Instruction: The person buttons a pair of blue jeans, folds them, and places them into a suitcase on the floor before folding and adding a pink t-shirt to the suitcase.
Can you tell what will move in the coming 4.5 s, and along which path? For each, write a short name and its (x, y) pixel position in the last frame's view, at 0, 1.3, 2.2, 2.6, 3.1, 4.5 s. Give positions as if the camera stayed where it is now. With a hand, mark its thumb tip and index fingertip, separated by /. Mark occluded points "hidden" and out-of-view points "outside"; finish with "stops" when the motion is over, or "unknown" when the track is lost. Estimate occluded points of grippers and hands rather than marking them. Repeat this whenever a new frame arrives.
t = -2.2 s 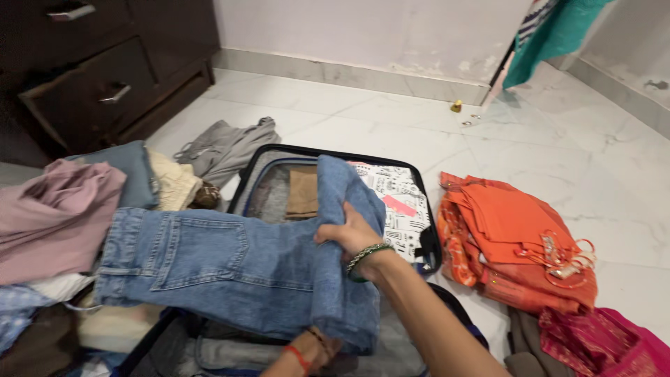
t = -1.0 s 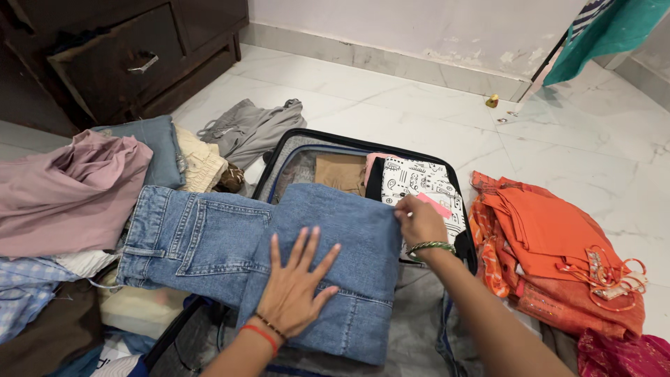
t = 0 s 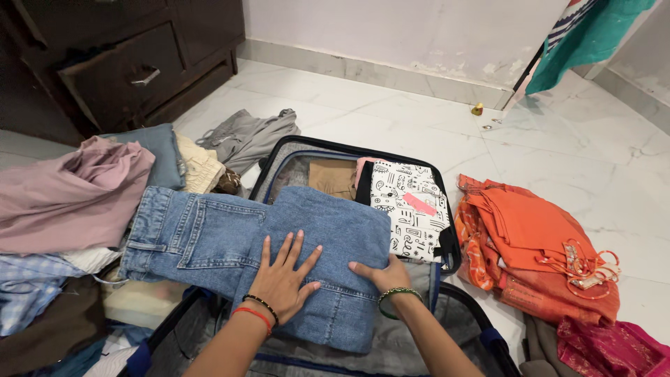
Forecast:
blue jeans: (309, 262) (307, 259) (282, 269) (276, 269) stops
left hand: (319, 281)/(319, 244) (293, 279)/(312, 286) (241, 226)/(247, 229) (303, 349)/(331, 310) (303, 354)/(331, 314) (305, 323)/(314, 278)
right hand: (354, 264)/(376, 253) (291, 196)/(326, 170) (341, 220)/(331, 211) (330, 226)/(328, 223) (308, 187)/(315, 182) (326, 237)/(332, 223)

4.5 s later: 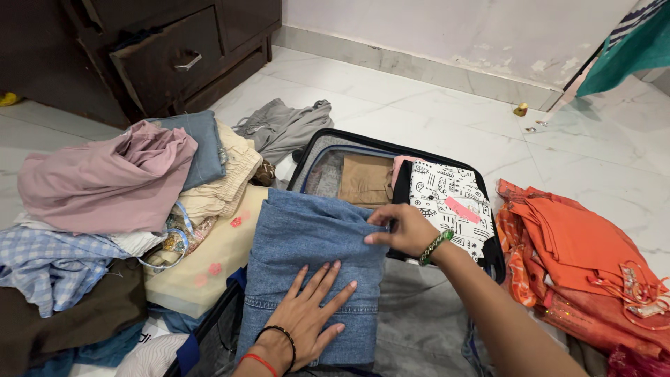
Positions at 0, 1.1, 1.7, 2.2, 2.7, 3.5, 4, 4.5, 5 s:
blue jeans: (314, 272) (325, 259) (374, 198) (353, 248) (355, 245) (343, 256) (350, 263) (357, 251) (360, 205)
left hand: (342, 327)/(353, 282) (335, 264)/(317, 222) (301, 212)/(323, 213) (300, 269)/(279, 255) (289, 259)/(280, 252) (246, 246)/(251, 238) (328, 252)/(268, 230) (319, 231)/(298, 239) (335, 196)/(300, 183)
right hand: (368, 240)/(373, 226) (362, 250)/(362, 246) (376, 238)/(363, 205) (337, 317)/(339, 264) (402, 278)/(419, 279) (401, 327)/(413, 295) (380, 271)/(406, 262) (405, 241)/(410, 228) (390, 194)/(405, 194)

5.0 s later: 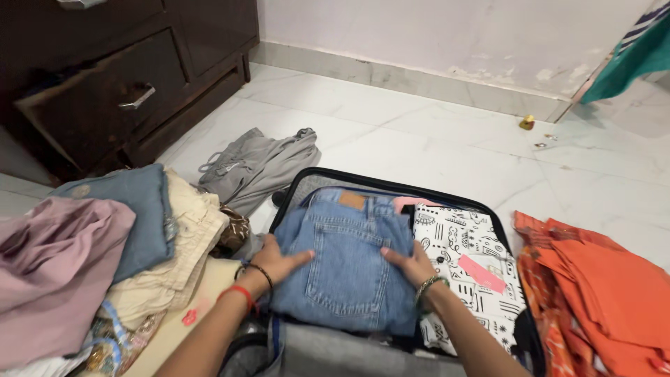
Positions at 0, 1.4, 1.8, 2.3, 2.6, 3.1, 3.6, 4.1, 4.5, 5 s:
blue jeans: (345, 264) (335, 259) (341, 269) (344, 258) (339, 264) (338, 261) (337, 264) (320, 298) stops
pink t-shirt: (50, 272) (50, 272) (50, 272) (50, 272) (50, 272) (50, 272) (50, 272) (50, 272) (50, 272) (40, 256)
left hand: (313, 257)/(271, 238) (322, 277)/(307, 239) (338, 265)/(328, 229) (344, 267)/(339, 233) (340, 283)/(334, 250) (332, 340)/(325, 274) (333, 333)/(322, 274) (330, 355)/(306, 331) (330, 370)/(305, 341) (91, 264)/(107, 230)
right hand: (382, 250)/(400, 243) (331, 267)/(343, 228) (348, 240)/(371, 213) (349, 247)/(374, 215) (346, 250)/(371, 213) (342, 342)/(347, 268) (334, 335)/(349, 271) (350, 369)/(369, 342) (349, 376)/(375, 360) (263, 297)/(287, 301)

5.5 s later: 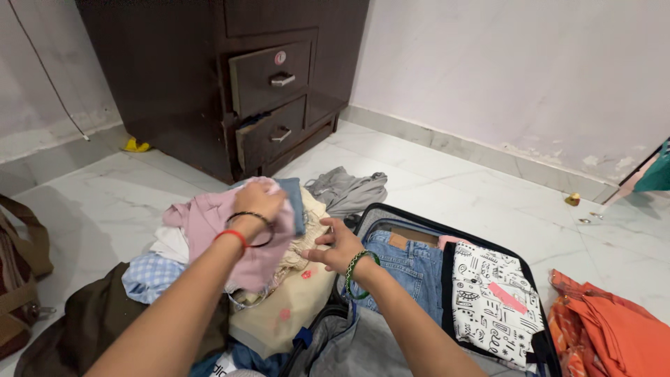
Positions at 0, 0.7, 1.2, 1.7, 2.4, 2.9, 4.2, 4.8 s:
pink t-shirt: (239, 232) (401, 247) (432, 316) (413, 358) (411, 368) (418, 353) outside (442, 337)
left hand: (284, 190)/(275, 184) (411, 165)/(405, 153) (433, 300)/(434, 298) (360, 308)/(369, 308) (445, 363)/(416, 329) (363, 292)/(371, 288) (444, 361)/(433, 334) (395, 310)/(391, 319)
right hand: (304, 255)/(324, 223) (469, 198)/(455, 197) (522, 282)/(504, 274) (523, 357)/(525, 354) (496, 350)/(497, 340) (580, 335)/(560, 322) (451, 360)/(443, 338) (563, 335)/(552, 323)

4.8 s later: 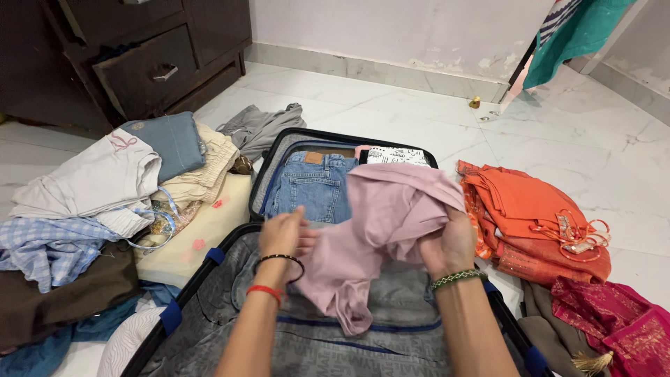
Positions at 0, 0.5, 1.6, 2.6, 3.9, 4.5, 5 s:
pink t-shirt: (366, 236) (356, 230) (343, 271) (338, 279) (340, 260) (342, 268) (340, 271)
left hand: (305, 209)/(308, 222) (299, 220)/(301, 212) (322, 224)/(333, 222) (352, 251)/(347, 236) (316, 225)/(319, 214) (344, 237)/(339, 220) (321, 221)/(327, 213)
right hand: (445, 190)/(437, 184) (409, 200)/(390, 191) (345, 254)/(355, 218) (395, 229)/(391, 215) (381, 215)/(380, 204) (373, 214)/(375, 201) (358, 249)/(356, 219)

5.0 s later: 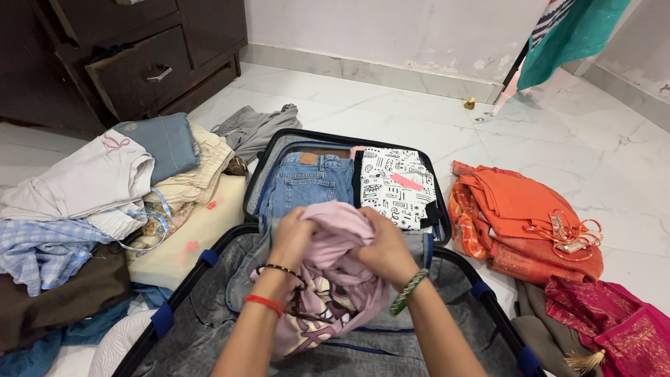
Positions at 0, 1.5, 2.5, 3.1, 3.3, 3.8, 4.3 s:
pink t-shirt: (333, 272) (327, 264) (332, 271) (337, 261) (334, 266) (325, 270) (351, 250)
left hand: (315, 223)/(320, 215) (325, 221)/(326, 209) (318, 209)/(331, 213) (302, 213)/(305, 216) (302, 212)/(309, 215) (304, 206)/(310, 209) (263, 205)/(266, 212)
right hand: (351, 251)/(349, 220) (353, 209)/(353, 207) (385, 202)/(367, 220) (454, 189)/(437, 175) (410, 212)/(449, 207) (346, 233)/(355, 229) (444, 199)/(430, 196)

